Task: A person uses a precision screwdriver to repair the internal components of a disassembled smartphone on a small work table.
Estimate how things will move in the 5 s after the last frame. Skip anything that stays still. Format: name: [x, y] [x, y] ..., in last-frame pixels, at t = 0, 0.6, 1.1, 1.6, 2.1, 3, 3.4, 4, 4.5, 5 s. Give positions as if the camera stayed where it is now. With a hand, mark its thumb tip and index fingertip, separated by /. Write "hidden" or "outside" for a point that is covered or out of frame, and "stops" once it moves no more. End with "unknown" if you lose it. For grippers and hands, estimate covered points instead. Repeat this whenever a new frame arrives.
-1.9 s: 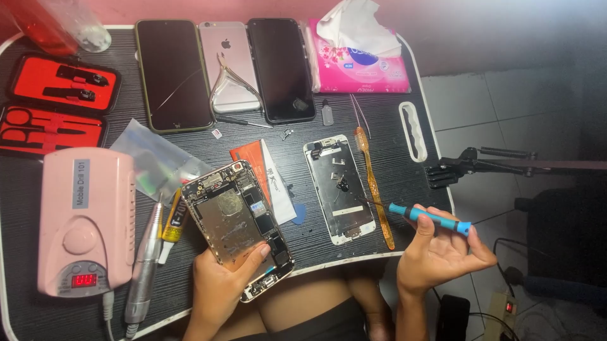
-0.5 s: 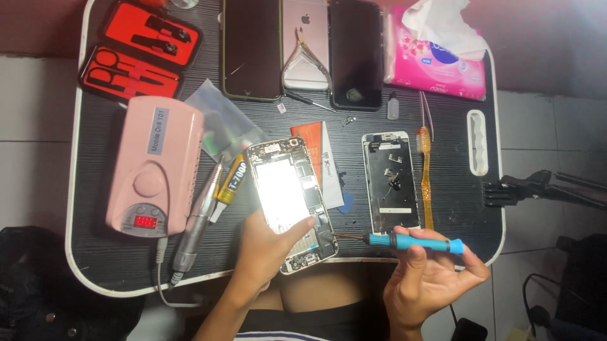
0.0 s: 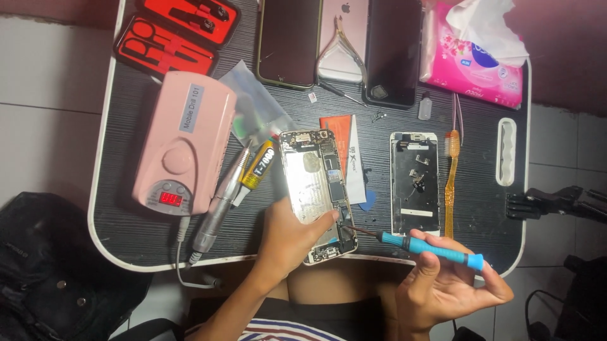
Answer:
blue precision screwdriver: [420, 247] [417, 248] [417, 248] [417, 248] [421, 233] [414, 232] [415, 234] [418, 242] [416, 249] [416, 247]
right hand: [430, 243]/[477, 264] [426, 245]/[476, 267] [426, 246]/[476, 268] [427, 247]/[475, 268] [441, 234]/[471, 243] [431, 228]/[461, 241] [431, 231]/[465, 244] [432, 241]/[475, 257] [429, 248]/[475, 270] [426, 245]/[472, 265]

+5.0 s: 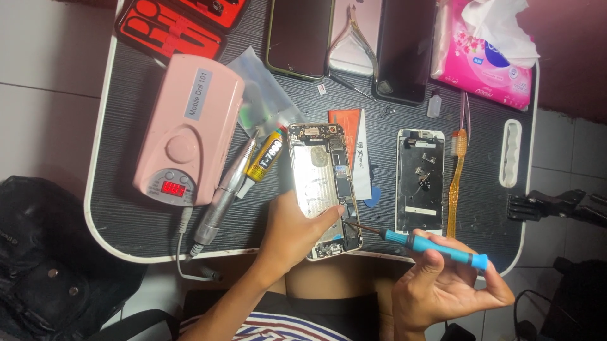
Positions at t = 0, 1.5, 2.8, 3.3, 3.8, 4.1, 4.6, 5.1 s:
blue precision screwdriver: [424, 245] [415, 255] [412, 239] [404, 249] [401, 253] [403, 245] [410, 242] [404, 246]
left hand: [340, 208]/[331, 196] [340, 213]/[333, 208] [341, 214]/[334, 205] [340, 213]/[331, 202] stops
right hand: [435, 244]/[481, 265] [419, 258]/[476, 290] [426, 250]/[477, 267] [415, 280]/[464, 282] [395, 263]/[438, 279] [386, 270]/[451, 270] [405, 262]/[461, 267] [402, 263]/[455, 277]

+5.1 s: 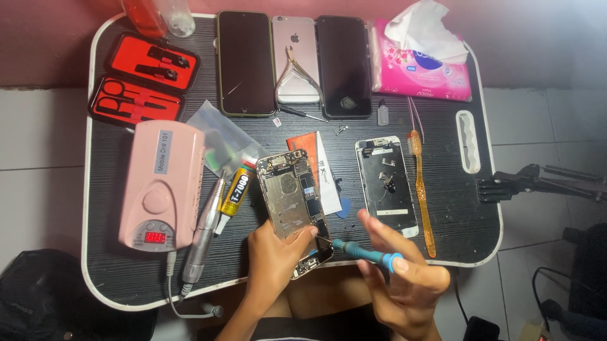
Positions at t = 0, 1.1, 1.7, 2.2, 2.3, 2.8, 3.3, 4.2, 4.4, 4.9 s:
right hand: [364, 268]/[400, 273] [353, 265]/[389, 271] [340, 262]/[399, 277] [343, 261]/[401, 274] [365, 271]/[402, 269] [370, 264]/[401, 271] [357, 269]/[389, 269] [363, 267]/[402, 277] [355, 265]/[402, 277] [347, 263]/[400, 278]

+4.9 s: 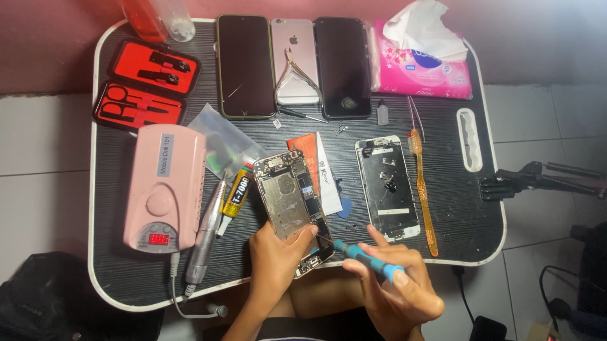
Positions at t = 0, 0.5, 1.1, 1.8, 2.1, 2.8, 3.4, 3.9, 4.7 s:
blue precision screwdriver: [358, 254] [398, 245] [420, 242] [422, 276] [411, 274] [413, 281] [433, 260] [485, 213] [429, 239]
right hand: [346, 262]/[397, 275] [398, 241]/[454, 258] [422, 240]/[492, 248] [416, 280]/[419, 269] [398, 270]/[413, 270] [395, 259]/[401, 255] [413, 230]/[415, 228] [457, 197]/[464, 197] [403, 220]/[408, 216]

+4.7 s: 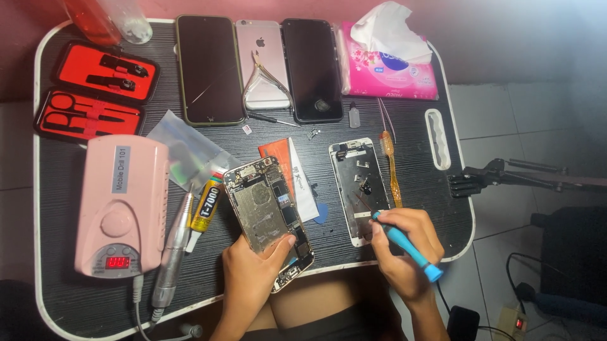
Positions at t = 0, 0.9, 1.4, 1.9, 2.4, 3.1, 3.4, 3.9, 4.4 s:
blue precision screwdriver: [400, 240] [396, 274] [414, 268] [425, 255] [409, 261] [395, 263] [401, 259] [401, 260] [452, 233]
right hand: [375, 222]/[379, 218] [376, 250]/[381, 247] [389, 243]/[395, 241] [391, 235]/[397, 233] [381, 239]/[390, 239] [381, 240]/[376, 234] [373, 236]/[379, 231] [375, 237]/[382, 237] [411, 219]/[425, 216]

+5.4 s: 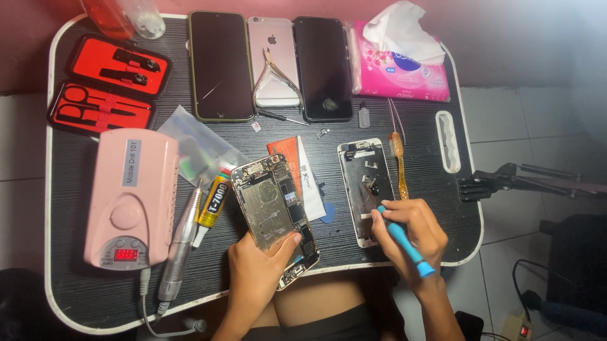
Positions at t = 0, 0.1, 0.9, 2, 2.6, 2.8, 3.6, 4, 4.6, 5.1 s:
blue precision screwdriver: [397, 234] [413, 242] [375, 255] [370, 239] [368, 239] [369, 239] [370, 243] [370, 246] [360, 248] [341, 249]
left hand: [296, 236]/[283, 236] [295, 235]/[281, 234] [295, 233]/[282, 223] [294, 235]/[276, 232] [294, 234]/[278, 227] [294, 234]/[279, 229] [294, 234]/[279, 227] [294, 234]/[281, 229] [295, 236]/[290, 231] [295, 236]/[288, 230]
right hand: [373, 213]/[386, 217] [383, 223]/[396, 226] [344, 253]/[365, 246] [350, 240]/[364, 230] [348, 242]/[362, 231] [348, 242]/[362, 232] [346, 244]/[364, 236] [344, 248]/[363, 239] [331, 250]/[340, 243] [318, 255]/[370, 254]

